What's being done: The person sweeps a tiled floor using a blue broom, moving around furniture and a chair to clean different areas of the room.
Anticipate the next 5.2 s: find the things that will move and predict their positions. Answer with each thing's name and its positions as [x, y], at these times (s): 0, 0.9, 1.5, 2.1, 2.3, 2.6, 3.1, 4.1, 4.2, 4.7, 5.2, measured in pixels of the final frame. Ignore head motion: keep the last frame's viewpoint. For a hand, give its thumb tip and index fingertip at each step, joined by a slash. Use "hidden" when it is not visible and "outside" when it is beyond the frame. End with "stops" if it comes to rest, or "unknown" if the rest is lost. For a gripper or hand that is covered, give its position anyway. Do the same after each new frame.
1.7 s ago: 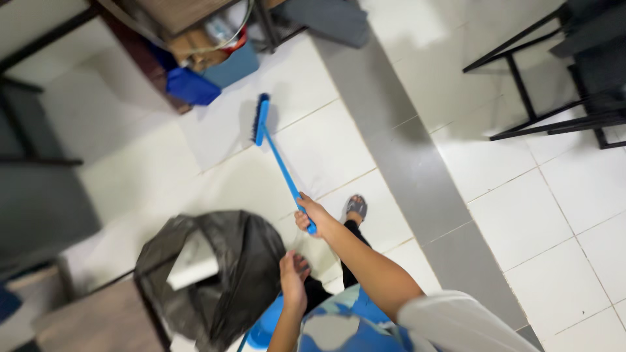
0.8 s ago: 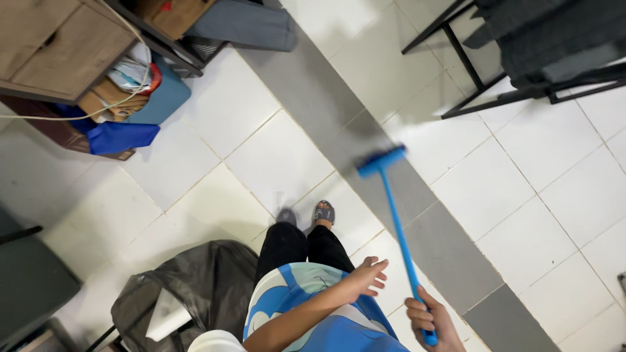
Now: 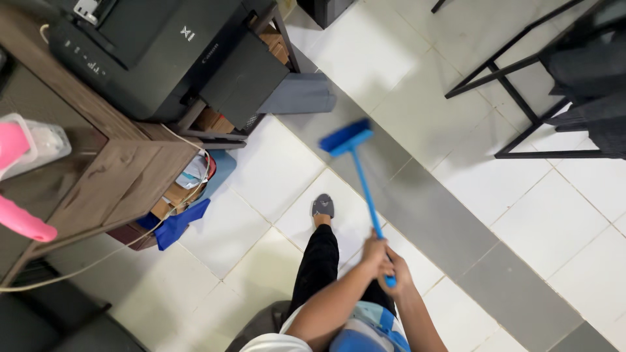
blue broom: [365, 191] [309, 36] [350, 22] [352, 24] [312, 11] [353, 40] [383, 6] [422, 61] [447, 77] [405, 90] [419, 142]
left hand: [383, 237]/[375, 228] [341, 200]/[346, 197] [360, 181]/[363, 178] [358, 60]/[360, 64] [334, 52]/[326, 54] [360, 76]/[366, 91] [389, 50]/[383, 49] [433, 108]/[430, 110] [442, 120]/[439, 125] [397, 130]/[402, 142] [390, 196]/[388, 184]
right hand: [387, 244]/[379, 245] [320, 72]/[324, 79] [373, 75]/[369, 73] [367, 71]/[362, 67] [340, 60]/[339, 61] [370, 78]/[363, 74] [392, 49]/[390, 52] [440, 110]/[435, 110] [450, 121]/[444, 118] [406, 142]/[400, 141] [396, 202]/[394, 202]

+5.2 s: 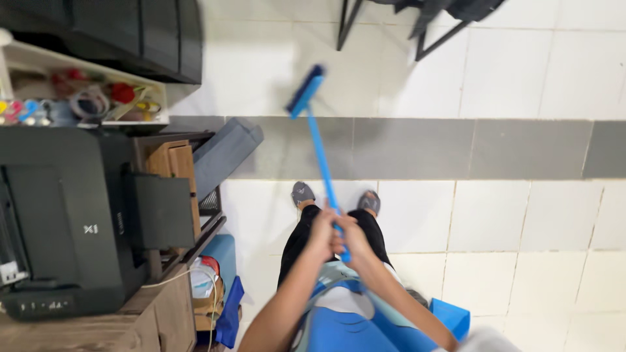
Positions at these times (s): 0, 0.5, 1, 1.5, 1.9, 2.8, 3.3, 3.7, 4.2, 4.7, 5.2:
blue broom: [320, 154] [484, 221] [469, 232] [510, 257] [549, 258] [617, 261] [585, 182] outside outside outside outside
dark padded chair draped with jeans and a pink cloth: [430, 14] [430, 14] [430, 14] [430, 14] [430, 14] [430, 14] [430, 14] [430, 14] outside outside outside
left hand: [332, 213]/[328, 200] [482, 267]/[473, 255] [490, 271]/[481, 266] [530, 304]/[508, 291] [535, 286]/[536, 294] [560, 253]/[561, 263] [593, 176]/[583, 194] [468, 24]/[466, 20] outside outside outside
right hand: [338, 218]/[336, 220] [488, 276]/[483, 264] [502, 280]/[489, 275] [555, 318]/[536, 306] [614, 341]/[590, 326] outside outside outside outside outside outside

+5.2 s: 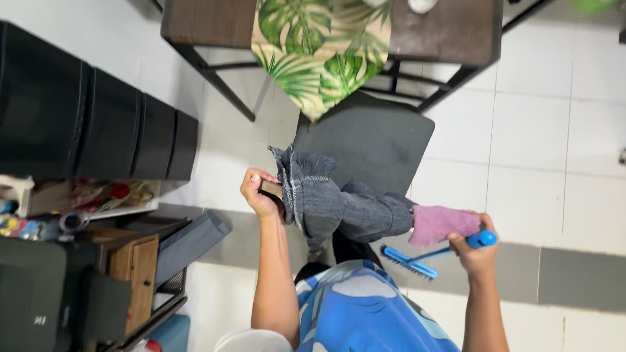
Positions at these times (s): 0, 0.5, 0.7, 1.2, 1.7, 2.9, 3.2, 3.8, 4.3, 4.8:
blue broom: [433, 253] outside outside outside outside outside outside outside [289, 294] [363, 314]
dark padded chair draped with jeans and a pink cloth: [357, 176] [338, 237] [323, 263] outside outside outside stops
left hand: [255, 178]/[266, 181] [222, 325]/[235, 317] outside outside outside outside outside outside [309, 318]/[315, 319] [378, 339]/[385, 342]
right hand: [447, 233]/[463, 220] [418, 342]/[431, 328] outside outside outside outside outside outside outside outside

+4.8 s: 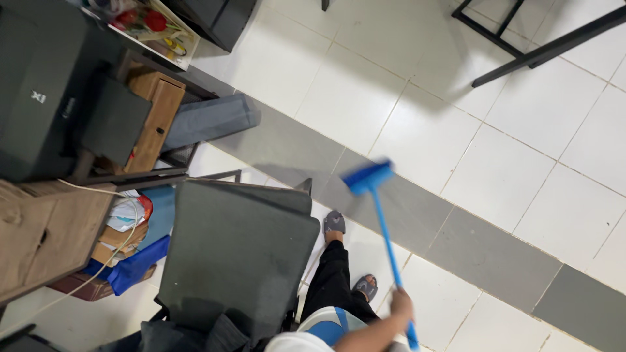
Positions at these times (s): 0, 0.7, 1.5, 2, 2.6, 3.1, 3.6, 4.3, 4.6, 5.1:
blue broom: [386, 235] [380, 147] [311, 32] [239, 7] [337, 6] [391, 74] outside [441, 88] [398, 14] [448, 139]
left hand: [396, 262]/[402, 268] [372, 191]/[384, 213] [318, 91]/[318, 87] [257, 47]/[266, 52] [316, 56]/[325, 55] [376, 110]/[380, 105] [371, 3]/[367, 2] [394, 112]/[397, 113] [363, 46]/[369, 50] [405, 163]/[402, 165]
right hand: [409, 303]/[406, 302] [377, 170]/[368, 180] [320, 80]/[312, 91] [256, 39]/[257, 40] [321, 54]/[327, 60] [381, 108]/[382, 112] [373, 2]/[371, 5] [397, 118]/[397, 120] [370, 49]/[356, 51] [420, 139]/[409, 135]

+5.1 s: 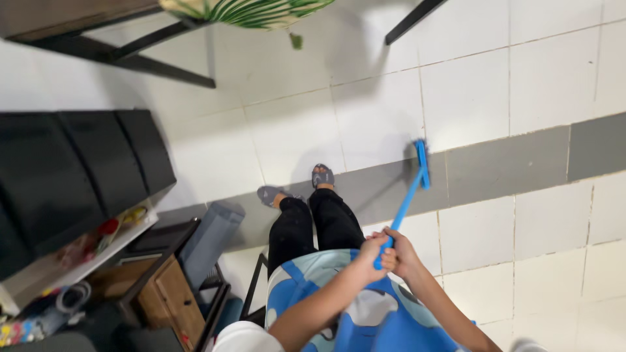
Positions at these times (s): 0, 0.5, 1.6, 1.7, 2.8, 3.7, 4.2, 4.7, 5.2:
blue broom: [407, 200] [233, 179] [144, 208] [133, 215] [74, 172] outside outside outside outside
left hand: [387, 240]/[386, 242] [251, 263]/[243, 238] [153, 271]/[163, 259] [141, 278]/[151, 263] [111, 301]/[114, 278] outside/[1, 205] outside outside outside
right hand: [385, 226]/[374, 236] [240, 221]/[246, 223] [157, 245]/[177, 227] [150, 247]/[164, 234] [72, 145]/[96, 162] outside outside outside outside

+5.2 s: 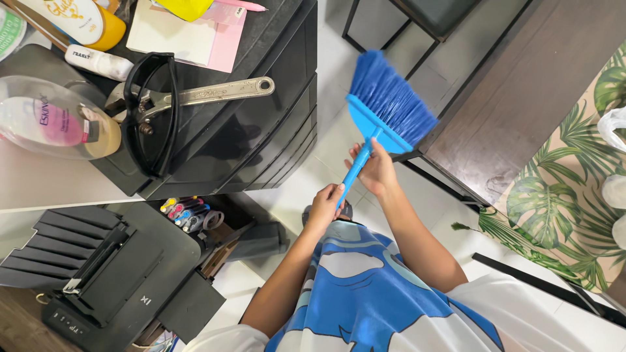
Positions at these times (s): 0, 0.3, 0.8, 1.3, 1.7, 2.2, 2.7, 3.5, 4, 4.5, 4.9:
blue broom: [362, 156] [359, 156] [362, 157] [372, 152] [390, 96] [360, 117] [351, 102] [319, 81] [310, 65] [325, 81] [360, 96]
left hand: [343, 185]/[347, 195] [344, 187]/[339, 194] [351, 186]/[340, 196] [361, 180]/[350, 188] [380, 120]/[374, 135] [372, 77]/[360, 77] [362, 146]/[362, 153] [328, 124]/[338, 131] [334, 121]/[344, 126] [357, 104]/[357, 110] [372, 119]/[369, 119]
right hand: [374, 140]/[363, 144] [370, 137]/[359, 141] [366, 137]/[361, 138] [378, 131]/[374, 137] [376, 162]/[369, 158] [345, 192]/[337, 188] [348, 135]/[344, 141] [337, 103]/[339, 106] [335, 86]/[337, 92] [356, 111]/[354, 115] [372, 114]/[369, 116]

